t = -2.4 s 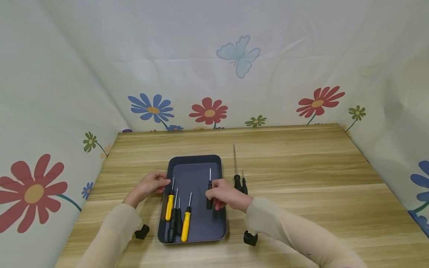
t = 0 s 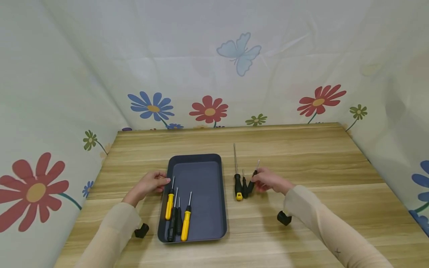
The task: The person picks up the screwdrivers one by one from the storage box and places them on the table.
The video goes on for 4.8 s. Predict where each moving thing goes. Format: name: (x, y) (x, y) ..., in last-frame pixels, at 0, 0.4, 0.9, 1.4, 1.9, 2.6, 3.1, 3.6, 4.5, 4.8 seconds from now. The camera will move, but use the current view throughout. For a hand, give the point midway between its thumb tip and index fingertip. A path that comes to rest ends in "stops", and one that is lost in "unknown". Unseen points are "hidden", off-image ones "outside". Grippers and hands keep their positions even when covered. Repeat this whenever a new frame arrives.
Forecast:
right hand: (247, 179) (249, 179) (251, 182) (250, 181) (248, 182) (247, 181) (247, 180) (250, 177) (239, 172) (230, 177)

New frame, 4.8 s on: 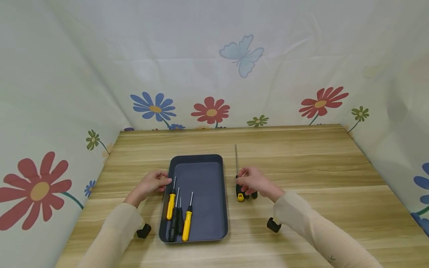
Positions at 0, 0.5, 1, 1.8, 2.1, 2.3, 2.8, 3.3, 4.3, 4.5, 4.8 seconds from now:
yellow-handled screwdriver: (189, 217) (189, 217) (189, 217) (189, 217) (189, 217) (188, 217) (188, 217) (191, 217) (194, 211) (197, 206) (201, 200)
right hand: (232, 178) (217, 188) (201, 199) (187, 208) (186, 210) (185, 212) (185, 216) (187, 214) (190, 206) (192, 202) (197, 195)

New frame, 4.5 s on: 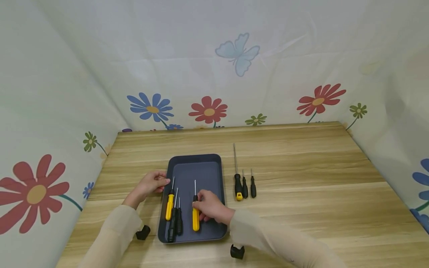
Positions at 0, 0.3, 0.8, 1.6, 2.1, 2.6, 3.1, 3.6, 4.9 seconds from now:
yellow-handled screwdriver: (196, 206) (200, 200) (213, 192) (235, 179) (245, 175) (255, 172) (259, 176) (259, 179) (257, 180)
right hand: (191, 202) (195, 195) (208, 187) (229, 175) (240, 171) (249, 169) (253, 173) (253, 175) (251, 177)

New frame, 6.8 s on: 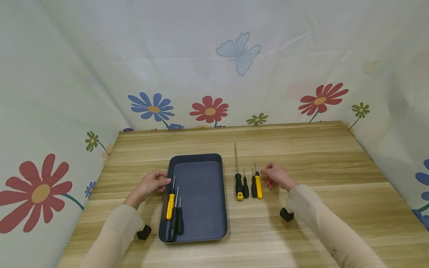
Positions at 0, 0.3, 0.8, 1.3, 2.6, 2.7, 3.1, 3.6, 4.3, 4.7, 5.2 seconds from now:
right hand: (257, 171) (256, 168) (242, 169) (226, 175) (190, 201) (188, 203) (182, 207) (178, 210) (175, 213) (175, 214) (177, 218)

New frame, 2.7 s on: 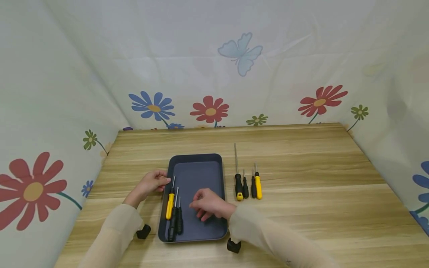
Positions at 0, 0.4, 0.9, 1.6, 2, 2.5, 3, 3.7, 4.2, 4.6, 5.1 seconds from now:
black-handled screwdriver: (180, 217) (180, 217) (180, 217) (180, 218) (181, 219) (183, 220) (186, 221) (196, 210) (204, 197) (214, 191) (226, 184)
right hand: (188, 202) (182, 206) (177, 210) (175, 213) (174, 214) (177, 217) (179, 217) (189, 202) (199, 192) (209, 186) (221, 180)

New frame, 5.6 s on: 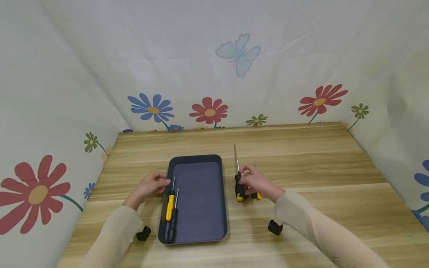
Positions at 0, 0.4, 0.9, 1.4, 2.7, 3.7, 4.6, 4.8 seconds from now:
black-handled screwdriver: (240, 180) (250, 177) (259, 175) (263, 178) (265, 183) stops
right hand: (235, 177) (245, 173) (254, 172) (258, 173) (257, 179) (257, 181) (258, 180) (260, 178)

